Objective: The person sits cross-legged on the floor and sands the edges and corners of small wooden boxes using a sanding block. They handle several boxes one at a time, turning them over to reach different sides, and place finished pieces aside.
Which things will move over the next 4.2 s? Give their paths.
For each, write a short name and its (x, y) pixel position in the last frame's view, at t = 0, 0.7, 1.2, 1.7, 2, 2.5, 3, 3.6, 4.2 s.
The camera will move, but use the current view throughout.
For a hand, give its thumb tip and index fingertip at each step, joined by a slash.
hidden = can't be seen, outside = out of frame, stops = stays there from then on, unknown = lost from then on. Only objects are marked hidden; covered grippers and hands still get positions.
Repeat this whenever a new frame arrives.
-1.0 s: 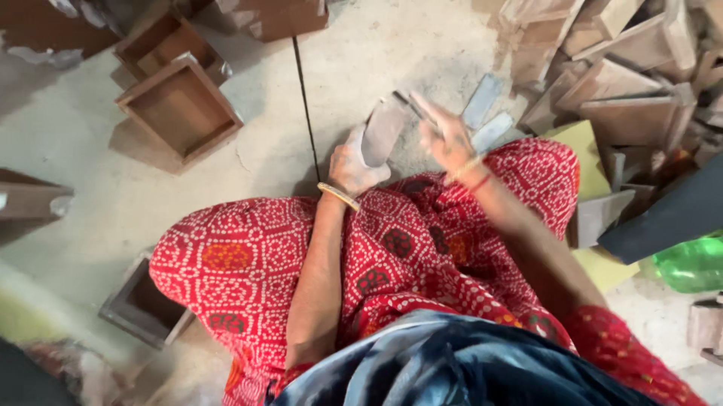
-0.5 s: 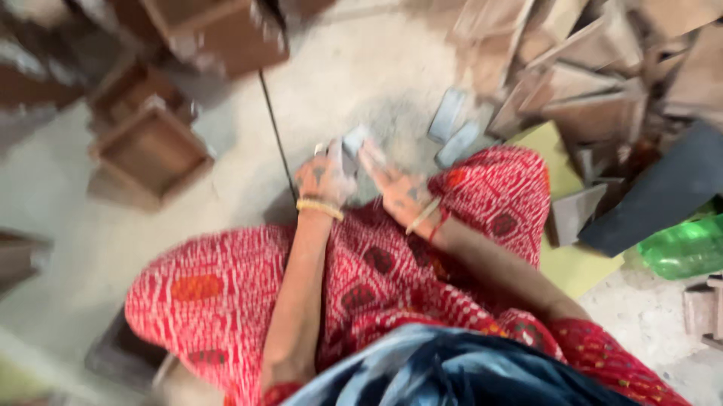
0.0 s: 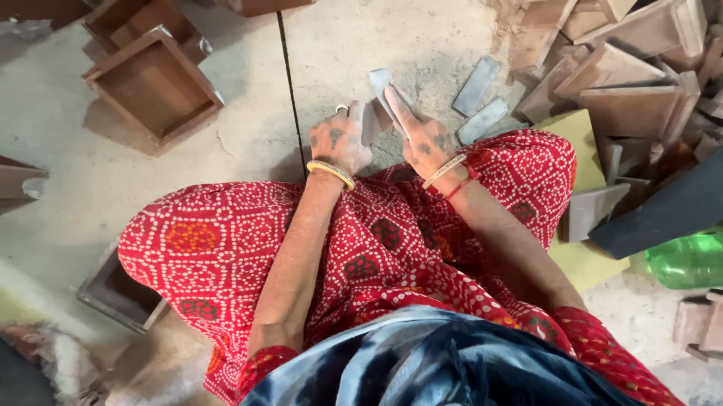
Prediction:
small dusty wooden box: (371, 122) (369, 125) (370, 112) (371, 123) (367, 127) (368, 126) (347, 117) (350, 119) (354, 113)
flat blue-grey sanding block: (387, 97) (389, 112) (398, 98) (353, 124) (359, 118) (357, 114) (409, 115) (351, 112) (349, 103)
left hand: (360, 143)/(356, 101) (364, 147)/(362, 100) (359, 144)/(351, 101) (349, 130)/(343, 100) (345, 126)/(342, 92) (341, 130)/(337, 93) (312, 118)/(311, 75) (336, 105)/(350, 68) (348, 89)/(357, 65)
right hand: (410, 136)/(390, 95) (415, 143)/(395, 108) (397, 124)/(394, 99) (375, 159)/(359, 118) (377, 161)/(366, 113) (374, 151)/(366, 109) (416, 144)/(412, 114) (356, 153)/(349, 111) (365, 137)/(353, 108)

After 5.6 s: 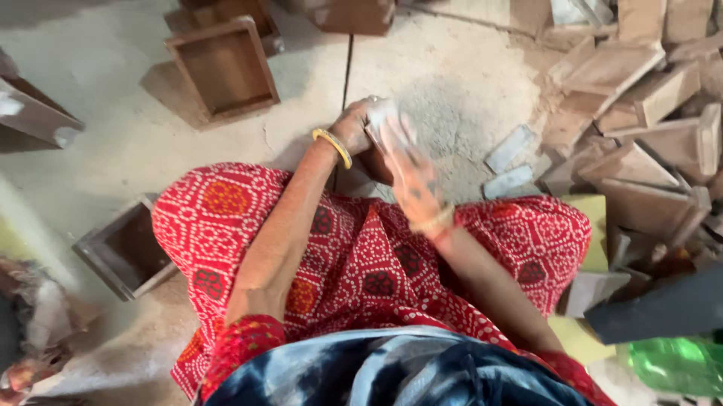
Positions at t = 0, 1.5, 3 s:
small dusty wooden box: (378, 147) (360, 147) (380, 145)
flat blue-grey sanding block: (389, 131) (371, 125) (417, 168)
left hand: (381, 99)/(386, 100) (382, 129)/(386, 117) (368, 127)/(377, 100)
right hand: (394, 160)/(389, 127) (380, 164)/(373, 128) (418, 189)/(413, 159)

